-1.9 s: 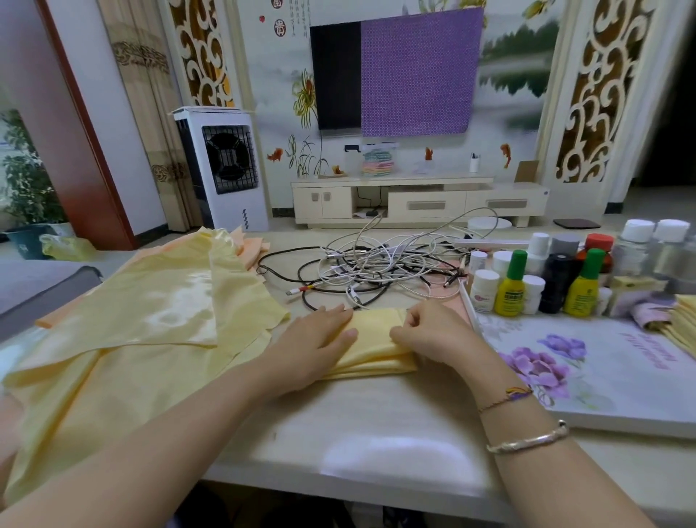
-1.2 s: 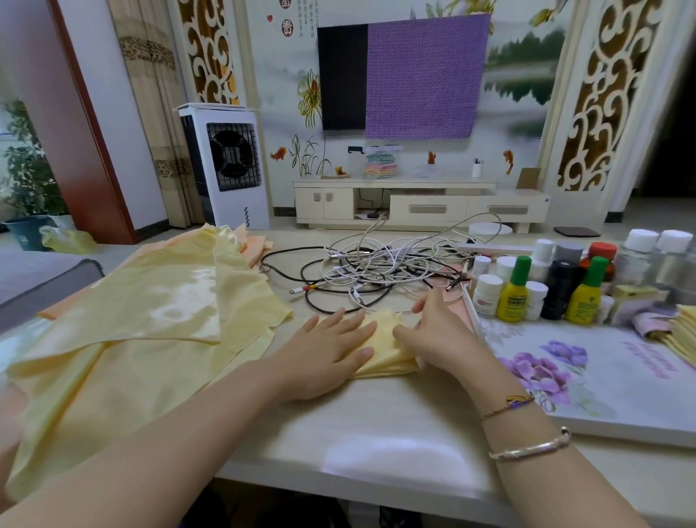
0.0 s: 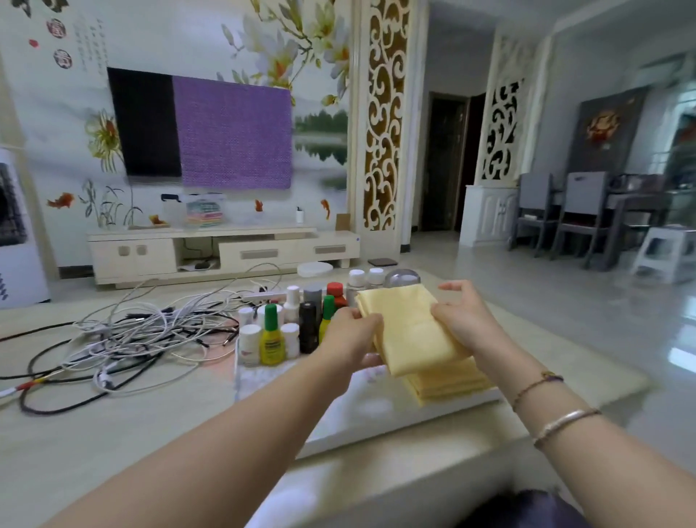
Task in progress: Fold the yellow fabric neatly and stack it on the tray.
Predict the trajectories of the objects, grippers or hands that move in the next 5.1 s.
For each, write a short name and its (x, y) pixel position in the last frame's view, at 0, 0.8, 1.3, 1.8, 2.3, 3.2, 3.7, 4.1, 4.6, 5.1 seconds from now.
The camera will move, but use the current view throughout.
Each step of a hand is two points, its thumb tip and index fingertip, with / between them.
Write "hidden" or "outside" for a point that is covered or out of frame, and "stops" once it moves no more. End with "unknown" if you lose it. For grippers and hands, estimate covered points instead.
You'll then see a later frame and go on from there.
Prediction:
yellow satin cloth: (413, 327) (430, 346) (352, 364) stops
yellow satin cloth: outside outside outside outside outside outside outside outside (58, 455) (80, 434)
left hand: (377, 318)/(381, 317) (369, 337)/(375, 333) (132, 367)/(150, 358) outside outside outside outside outside outside (2, 366)/(5, 324)
right hand: (435, 302)/(437, 284) (412, 333)/(407, 315) (197, 341)/(190, 315) outside outside (88, 281)/(56, 282) outside (152, 251)/(150, 257) (194, 306)/(192, 305) (178, 316)/(189, 262)

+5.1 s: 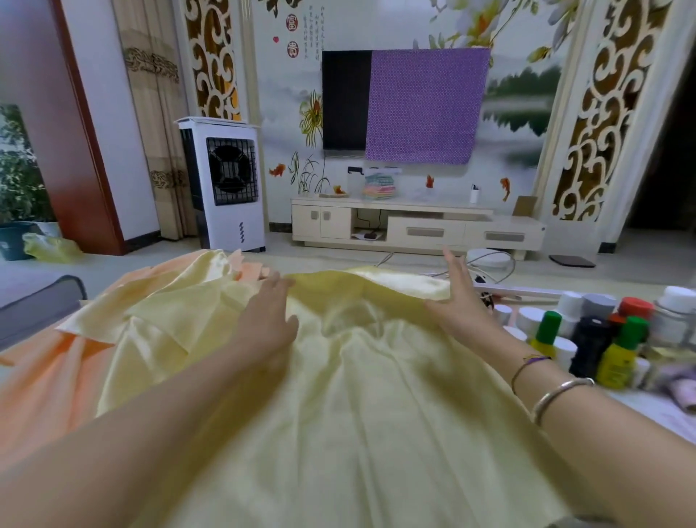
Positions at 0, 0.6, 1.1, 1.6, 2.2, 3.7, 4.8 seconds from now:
yellow satin cloth: (353, 397) (333, 444) (313, 442) (372, 446) (317, 490) (317, 404) (321, 411)
left hand: (292, 314)/(293, 278) (382, 455)/(380, 430) outside/(394, 477) (229, 400)/(242, 406) (248, 407)/(242, 419) (270, 364)/(273, 343) (217, 427)/(221, 429)
right hand: (426, 300)/(440, 245) outside/(406, 477) (467, 454)/(453, 443) (517, 391)/(497, 400) (419, 455)/(394, 431) (379, 351)/(374, 344) (443, 367)/(439, 378)

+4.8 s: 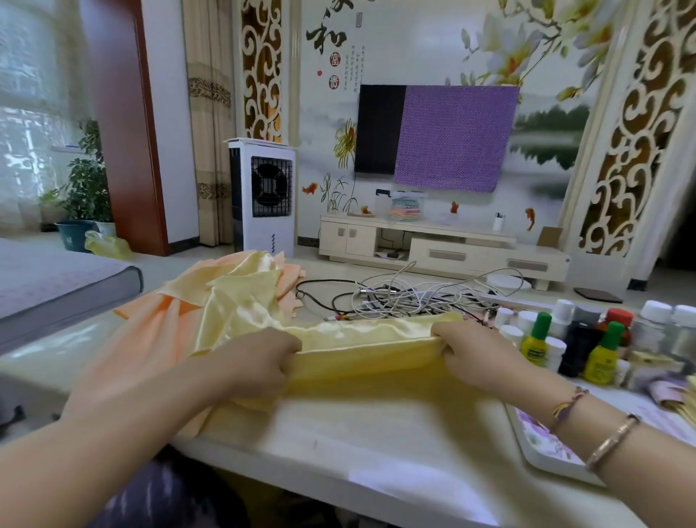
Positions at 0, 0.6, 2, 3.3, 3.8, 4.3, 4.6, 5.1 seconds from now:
yellow satin cloth: (359, 354) (339, 388) (340, 378) (349, 380) (341, 384) (355, 385) (353, 385) (341, 377)
left hand: (278, 369)/(283, 367) (270, 358)/(265, 361) (405, 401)/(386, 357) (326, 368)/(322, 344) (302, 342)/(309, 327) (302, 352)/(291, 352) (311, 353)/(288, 346) (311, 332)/(304, 338)
right hand: (451, 345)/(447, 351) (439, 350)/(435, 351) (412, 329)/(411, 335) (411, 348)/(412, 332) (387, 362)/(381, 341) (360, 383)/(361, 350) (372, 365)/(369, 338) (376, 381)/(367, 353)

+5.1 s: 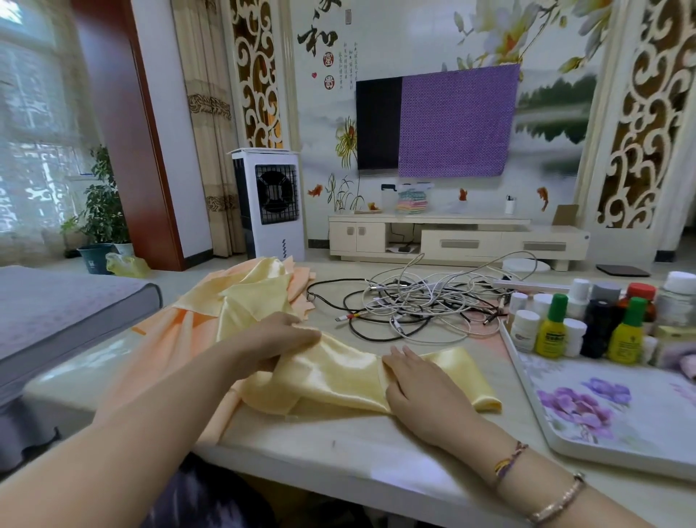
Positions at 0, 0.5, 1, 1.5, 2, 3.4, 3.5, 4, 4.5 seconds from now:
yellow satin cloth: (353, 376) (437, 376) (459, 379) (468, 361) (623, 327) outside stops
yellow satin cloth: (250, 296) (250, 296) (250, 296) (250, 296) (250, 296) (250, 296) (250, 296) (236, 324) (251, 323)
left hand: (321, 333)/(315, 339) (435, 318)/(436, 330) (455, 373)/(450, 344) (486, 379)/(480, 354) (581, 297)/(610, 306) (531, 339)/(551, 342) (463, 336)/(481, 339) (270, 351)/(266, 324) (275, 345)/(280, 336)
right hand: (390, 377)/(379, 349) (465, 305)/(457, 327) (478, 371)/(476, 342) (474, 343)/(472, 331) (637, 313)/(638, 302) (663, 325)/(630, 296) (559, 332)/(535, 306) (327, 336)/(320, 322) (304, 370)/(299, 338)

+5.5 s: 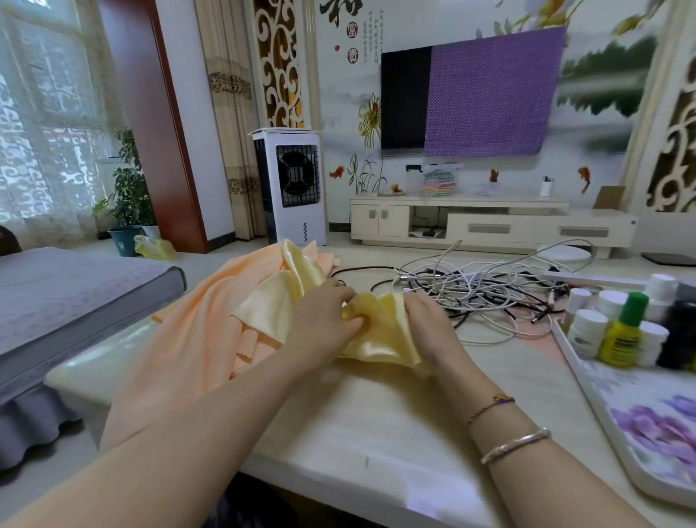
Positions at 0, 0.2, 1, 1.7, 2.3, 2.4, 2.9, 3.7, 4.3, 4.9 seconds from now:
yellow satin cloth: (348, 318) (345, 308) (464, 366) (390, 218) (395, 276) (411, 304) (423, 384) (392, 402) (404, 403) (415, 398)
left hand: (362, 317)/(353, 312) (359, 298)/(348, 298) (379, 295)/(376, 274) (335, 177)/(347, 186) (323, 319)/(335, 292) (335, 349)/(336, 316) (314, 358)/(320, 372) (316, 332)/(312, 338) (348, 318)/(349, 290) (404, 355)/(390, 322)
right hand: (402, 293)/(393, 308) (365, 312)/(376, 299) (523, 225)/(505, 234) (452, 181)/(432, 154) (551, 282)/(488, 240) (557, 323)/(497, 291) (573, 377)/(563, 383) (490, 326)/(494, 327) (464, 330)/(473, 327) (489, 339)/(491, 336)

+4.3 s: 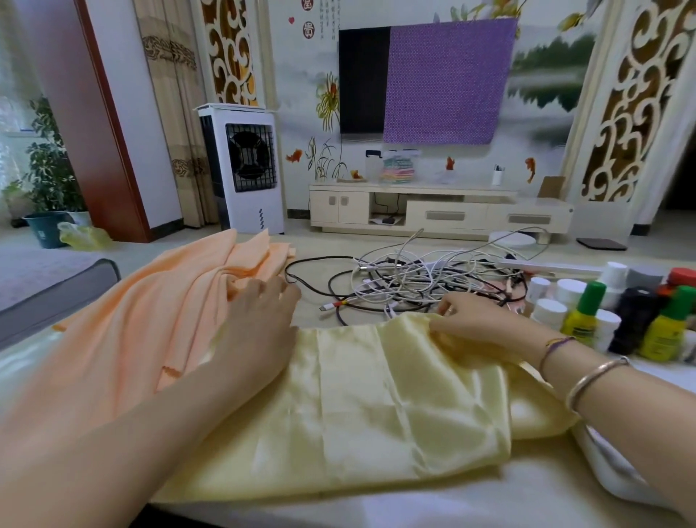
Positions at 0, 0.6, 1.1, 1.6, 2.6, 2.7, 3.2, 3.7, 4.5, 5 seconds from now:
yellow satin cloth: (364, 408) (375, 400) (385, 392) (369, 394) (401, 401) (402, 416) (394, 408) (410, 404) (379, 379) (370, 379)
left hand: (302, 316)/(303, 285) (364, 355)/(349, 317) (366, 358)/(350, 317) (429, 375)/(413, 354) (443, 381)/(423, 352) (449, 411)/(432, 392) (352, 482)/(398, 427) (253, 419)/(328, 399) (291, 345)/(300, 334) (449, 390)/(441, 368)
right hand: (426, 323)/(435, 320) (452, 333)/(454, 329) (490, 277)/(485, 271) (489, 271)/(507, 297) (569, 369)/(561, 328) (534, 421)/(523, 373) (549, 432)/(546, 425) (574, 426)/(568, 420) (491, 348)/(479, 318) (487, 362)/(509, 358)

